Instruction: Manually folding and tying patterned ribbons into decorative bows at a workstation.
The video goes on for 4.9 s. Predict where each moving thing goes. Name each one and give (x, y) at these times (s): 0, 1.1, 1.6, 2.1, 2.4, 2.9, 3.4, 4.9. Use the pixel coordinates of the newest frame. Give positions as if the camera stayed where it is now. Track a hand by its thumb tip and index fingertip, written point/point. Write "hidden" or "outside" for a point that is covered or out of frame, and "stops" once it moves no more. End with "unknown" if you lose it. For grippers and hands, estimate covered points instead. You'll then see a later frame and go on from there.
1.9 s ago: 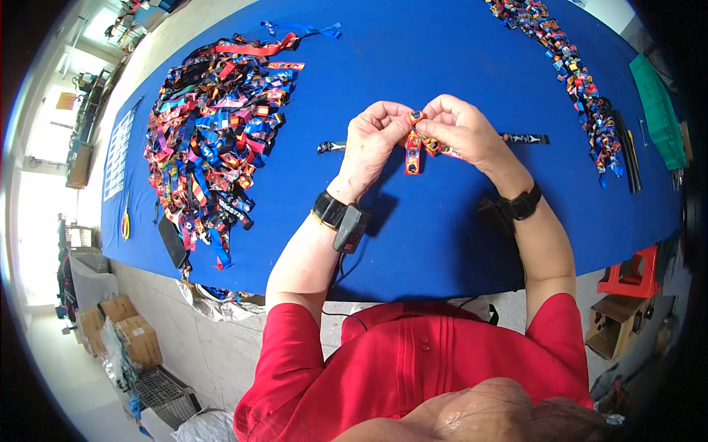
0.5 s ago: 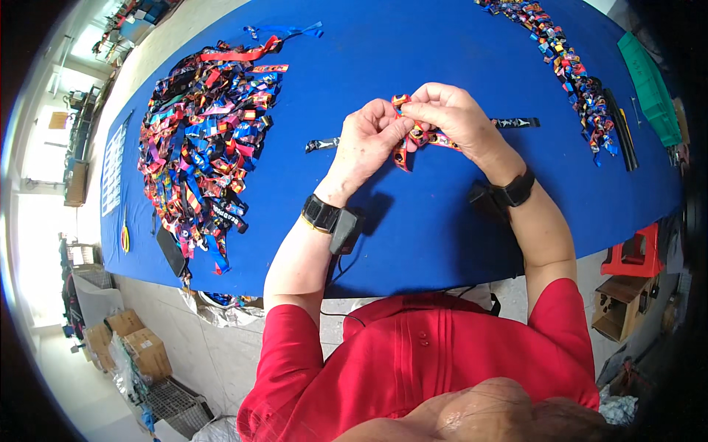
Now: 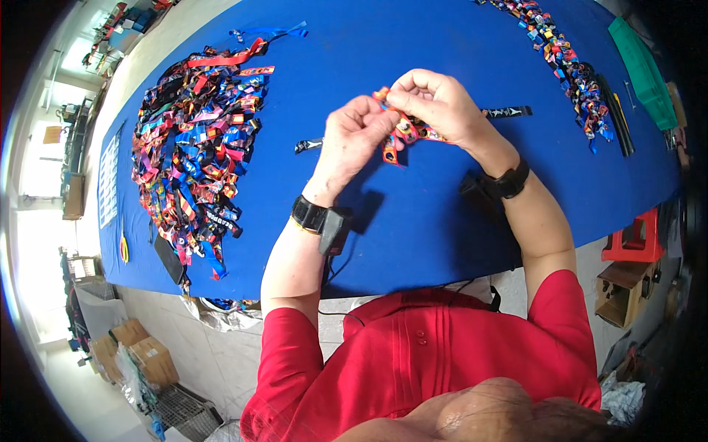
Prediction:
red patterned ribbon: (399, 128) (370, 102) (378, 111) (381, 123) (385, 125) (388, 120) (379, 91) (378, 105)
left hand: (393, 113)/(391, 118) (342, 94)/(347, 93) (341, 99)/(342, 101) (357, 108)/(354, 108) (367, 117)/(362, 119) (369, 111)/(366, 110) (351, 91)/(356, 89) (357, 93)/(361, 91)
right hand: (393, 96)/(391, 98) (404, 100)/(398, 91) (409, 86)/(403, 84) (403, 88)/(395, 87) (400, 91)/(393, 91) (397, 90)/(391, 90) (414, 68)/(407, 66) (402, 87)/(402, 82)

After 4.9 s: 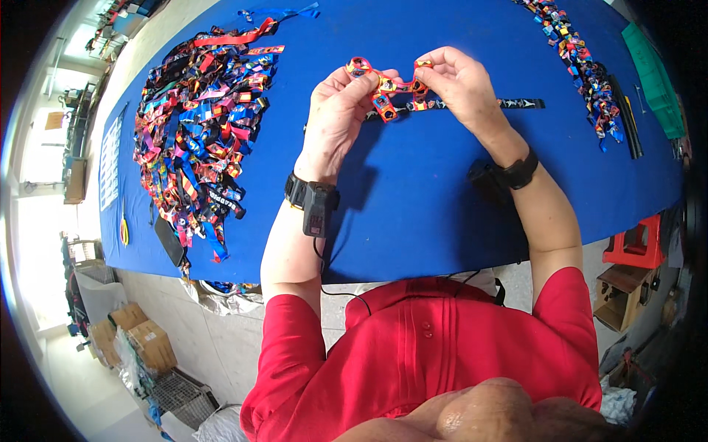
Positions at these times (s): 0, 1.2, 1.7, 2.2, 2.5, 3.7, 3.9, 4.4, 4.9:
red patterned ribbon: (393, 86) (392, 90) (390, 105) (393, 107) (395, 108) (396, 102) stops
left hand: (372, 73)/(376, 71) (363, 71)/(370, 62) (371, 77)/(365, 72) (377, 78)/(367, 76) (388, 88)/(377, 85) (379, 82)/(376, 74) (375, 76)/(377, 69) stops
right hand: (417, 70)/(418, 65) (412, 75)/(409, 71) (411, 74)/(407, 65) (410, 75)/(411, 60) (409, 77)/(405, 62) (410, 78)/(409, 74) (410, 76)/(409, 76) (412, 70)/(412, 79) (411, 73)/(409, 82)

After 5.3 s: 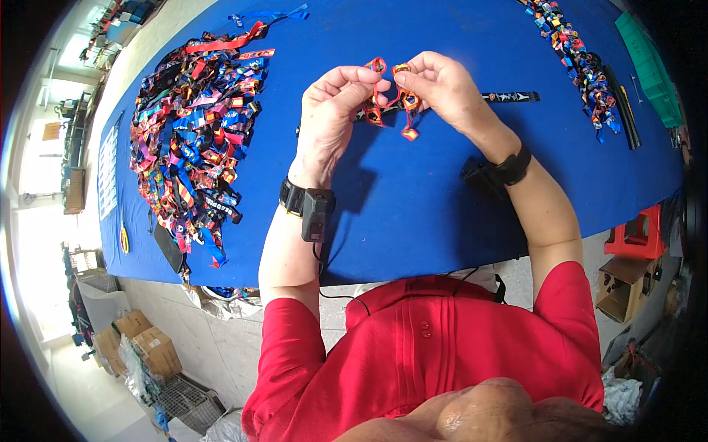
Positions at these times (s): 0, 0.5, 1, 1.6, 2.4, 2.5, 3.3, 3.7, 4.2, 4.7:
red patterned ribbon: (393, 103) (389, 110) (379, 98) (385, 89) (383, 94) (384, 95) (388, 93) (389, 104) (388, 102) (396, 105)
left hand: (368, 81)/(375, 74) (381, 84)/(384, 81) (363, 72)/(371, 73) (357, 72)/(357, 60) (365, 76)/(352, 65) (364, 76)/(351, 66) (381, 94)/(380, 85) (388, 103)/(384, 90) (397, 110)/(391, 94) (391, 96)/(387, 92)
right hand: (397, 78)/(400, 79) (390, 90)/(393, 89) (391, 97)/(388, 97) (402, 68)/(396, 80) (397, 72)/(394, 83) (397, 72)/(395, 83) (395, 87)/(395, 92) (394, 98)/(399, 103) (398, 101)/(407, 106) (407, 78)/(410, 88)

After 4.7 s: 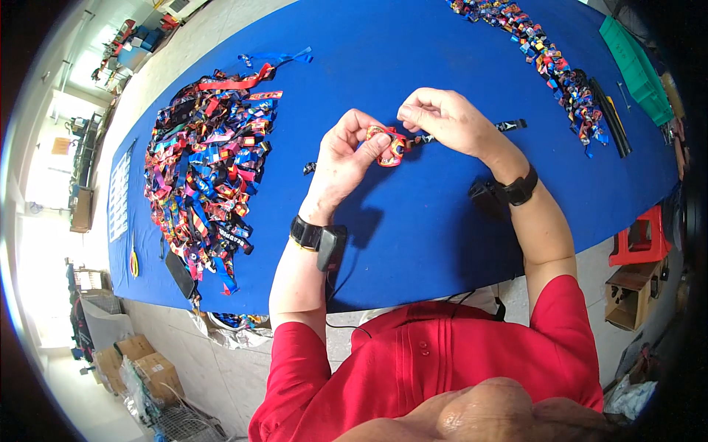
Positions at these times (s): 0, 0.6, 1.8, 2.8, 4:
red patterned ribbon: (391, 145) (386, 142) (371, 137) (363, 136) (374, 127)
left hand: (386, 137)/(382, 133) (388, 134)/(378, 132) (372, 123)/(362, 126) (369, 136)/(344, 135) (381, 138)/(357, 144)
right hand: (400, 119)/(403, 128) (394, 118)/(396, 122) (389, 130)/(392, 124) (391, 132)/(383, 114) (391, 132)/(393, 126)

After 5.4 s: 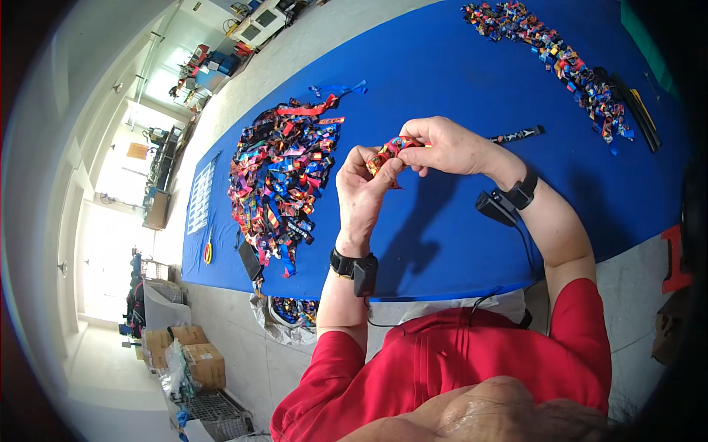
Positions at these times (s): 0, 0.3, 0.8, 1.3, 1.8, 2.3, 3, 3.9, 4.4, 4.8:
red patterned ribbon: (391, 150) (388, 153) (387, 151) (386, 153) (386, 156) (387, 153) (389, 158) (383, 157) (389, 162) (395, 168)
left hand: (398, 159)/(381, 166) (395, 158)/(380, 168) (390, 154)/(379, 165) (390, 161)/(378, 171) (390, 165)/(377, 174) (389, 161)/(378, 174) (390, 165)/(377, 178) (384, 163)/(371, 178) (389, 165)/(374, 180) (393, 170)/(376, 187)
right hand: (401, 157)/(404, 158) (399, 157)/(402, 163) (397, 156)/(402, 162) (397, 160)/(403, 166) (398, 159)/(404, 167) (394, 165)/(402, 167) stops

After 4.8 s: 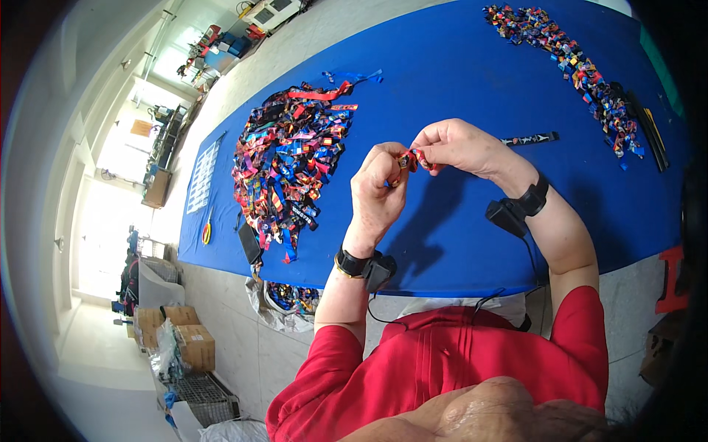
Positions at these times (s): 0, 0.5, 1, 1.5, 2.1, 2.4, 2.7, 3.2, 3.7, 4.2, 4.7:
red patterned ribbon: (412, 159) (421, 171) (414, 168) (421, 171) (424, 184) (418, 175) (418, 165) (420, 133) (414, 131) (425, 151) (429, 157)
left hand: (409, 161)/(391, 177) (407, 178)/(405, 182) (408, 172)/(399, 188) (414, 179)/(398, 196) (413, 186)/(400, 207) (414, 182)/(403, 201) (419, 179)/(406, 197) (413, 164)/(403, 159) (387, 138)/(396, 116) (418, 137)/(420, 131) (423, 149)/(426, 147)
right hand: (416, 149)/(414, 158) (421, 164)/(417, 167) (418, 162)/(421, 162) (421, 159)/(423, 163) (422, 170)/(425, 174) (424, 160)/(427, 161) (424, 143)/(427, 144) (432, 112)/(433, 111) (435, 111)/(435, 108) (427, 126)/(429, 127) (431, 139)/(430, 142)

